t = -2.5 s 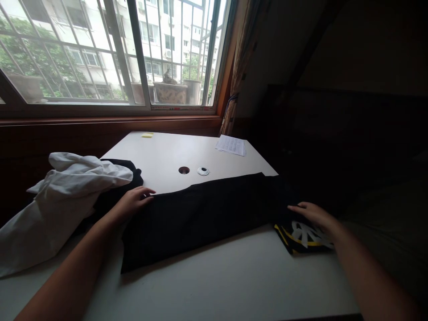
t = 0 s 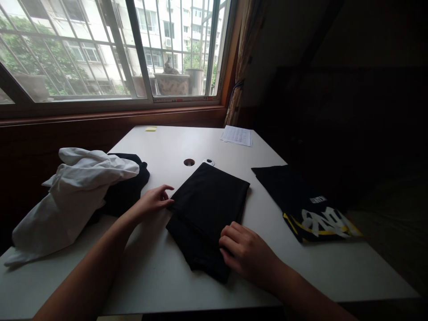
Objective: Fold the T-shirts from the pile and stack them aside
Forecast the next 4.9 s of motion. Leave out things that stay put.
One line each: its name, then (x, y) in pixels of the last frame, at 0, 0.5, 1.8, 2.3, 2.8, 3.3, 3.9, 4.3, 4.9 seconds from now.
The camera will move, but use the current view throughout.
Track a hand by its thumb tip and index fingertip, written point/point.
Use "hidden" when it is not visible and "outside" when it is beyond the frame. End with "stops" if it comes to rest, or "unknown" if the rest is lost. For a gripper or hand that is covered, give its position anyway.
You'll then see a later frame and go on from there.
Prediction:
plain black T-shirt: (208, 214) (208, 214) (207, 213) (209, 192) (210, 193) (210, 191) (215, 194) (216, 198) (213, 191)
left hand: (175, 200)/(175, 192) (174, 198)/(174, 188) (175, 212)/(182, 192) (177, 207)/(182, 193) (175, 205)/(184, 201) (179, 201)/(180, 200) (188, 207)/(190, 206) (190, 221)/(196, 216) (188, 202)/(190, 202)
right hand: (225, 249)/(223, 250) (224, 253)/(223, 248) (231, 255)/(222, 245) (238, 207)/(233, 201) (238, 214)/(233, 215) (241, 203)/(242, 204) (245, 195)/(246, 202) (244, 213)/(241, 214) (239, 201)/(236, 205)

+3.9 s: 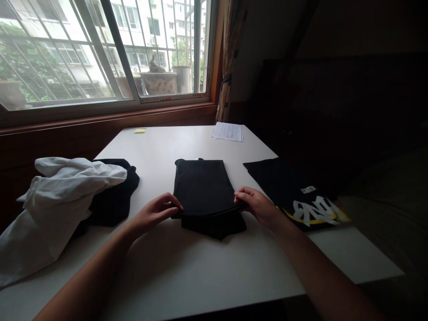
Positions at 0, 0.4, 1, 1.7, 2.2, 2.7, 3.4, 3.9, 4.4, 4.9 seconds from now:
left hand: (178, 210)/(180, 208) (180, 225)/(186, 218) (177, 205)/(180, 204) (179, 211)/(182, 209) (181, 218)/(189, 211) (179, 211)/(184, 205) (178, 218)/(185, 211) (177, 212)/(180, 213) (186, 231)/(186, 229) (161, 200)/(163, 203)
right hand: (235, 192)/(237, 199) (235, 210)/(233, 212) (229, 199)/(228, 202) (225, 216)/(223, 212) (226, 215)/(220, 214) (230, 207)/(223, 205) (231, 213)/(225, 215) (233, 215)/(234, 217) (227, 224)/(228, 220) (215, 250)/(206, 248)

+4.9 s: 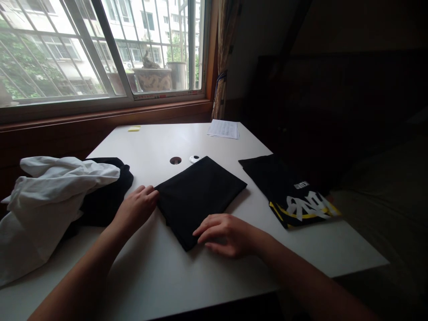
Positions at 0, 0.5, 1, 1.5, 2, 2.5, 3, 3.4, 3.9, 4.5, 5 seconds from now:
plain black T-shirt: (199, 196) (196, 200) (195, 200) (187, 198) (186, 198) (187, 201) (187, 203) (189, 202) (187, 209) (185, 223) (189, 222)
left hand: (156, 199)/(158, 201) (174, 216)/(177, 213) (167, 210)/(167, 211) (154, 197)/(151, 198) (152, 197)/(151, 198) (149, 197)/(151, 195) (147, 194)/(148, 192) (172, 204)/(174, 189) (163, 200)/(163, 186) (159, 197)/(164, 189) (175, 199)/(176, 182)
right hand: (209, 246)/(200, 245) (212, 219)/(207, 215) (210, 226)/(206, 218) (217, 209)/(213, 207) (215, 214)/(212, 208) (217, 214)/(214, 215) (218, 219)/(214, 221) (215, 214)/(208, 199) (213, 219)/(208, 209) (214, 214)/(207, 204) (206, 222)/(197, 202)

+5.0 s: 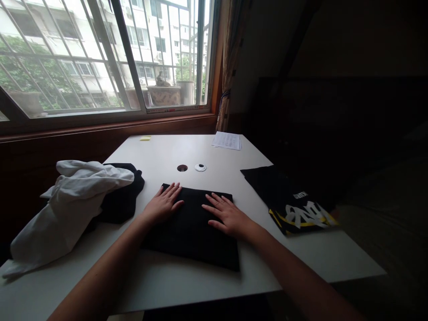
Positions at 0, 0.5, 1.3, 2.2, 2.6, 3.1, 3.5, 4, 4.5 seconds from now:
plain black T-shirt: (194, 224) (188, 221) (188, 238) (186, 234) (198, 241) (215, 228) (217, 228) stops
left hand: (183, 202)/(183, 188) (163, 193)/(163, 182) (205, 224)/(208, 205) (178, 199)/(179, 186) (191, 206)/(194, 191) (170, 190)/(172, 179) (176, 198)/(175, 186) (176, 198)/(176, 190) (174, 196)/(175, 193)
right hand: (210, 224)/(202, 206) (214, 212)/(211, 196) (217, 212)/(221, 216) (214, 214)/(211, 206) (212, 218)/(210, 203) (228, 204)/(228, 194) (230, 206)/(231, 194) (230, 210)/(229, 190) (229, 211)/(228, 190)

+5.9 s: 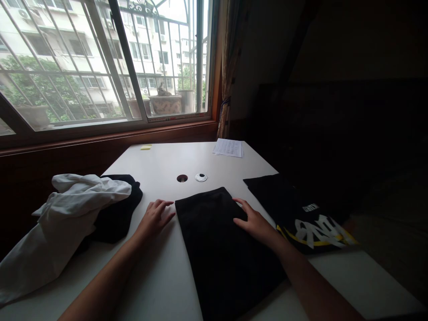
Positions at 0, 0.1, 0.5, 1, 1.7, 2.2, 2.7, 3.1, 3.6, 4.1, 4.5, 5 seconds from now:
plain black T-shirt: (221, 246) (222, 246) (223, 243) (239, 241) (246, 248) (268, 218) (289, 212) (289, 214) (293, 215) (295, 216) (293, 215) (285, 217)
left hand: (174, 213)/(175, 205) (176, 214)/(176, 206) (183, 224)/(188, 210) (185, 216)/(186, 204) (212, 212)/(209, 201) (230, 193)/(227, 189) (250, 184)/(250, 171) (256, 199)/(265, 194) (261, 197)/(268, 193) (260, 202)/(266, 193) (255, 197)/(260, 185) (262, 201)/(264, 193)
right hand: (235, 218)/(233, 199) (235, 218)/(232, 199) (238, 215)/(234, 196) (249, 214)/(241, 193) (274, 241)/(265, 213) (303, 214)/(296, 196) (318, 209)/(318, 194) (321, 214)/(322, 202) (330, 216)/(331, 206) (330, 213)/(326, 203) (301, 203)/(303, 194) (301, 200)/(301, 192)

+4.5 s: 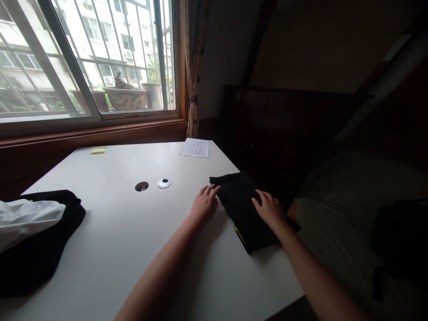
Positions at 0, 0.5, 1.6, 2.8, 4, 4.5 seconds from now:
plain black T-shirt: (249, 210) (244, 213) (241, 216) (241, 209) stops
left hand: (216, 199)/(220, 187) (221, 203)/(224, 194) (216, 196)/(211, 185) (114, 221)/(117, 208) stops
right hand: (255, 199)/(256, 191) (254, 197)/(255, 189) (233, 183)/(233, 178) stops

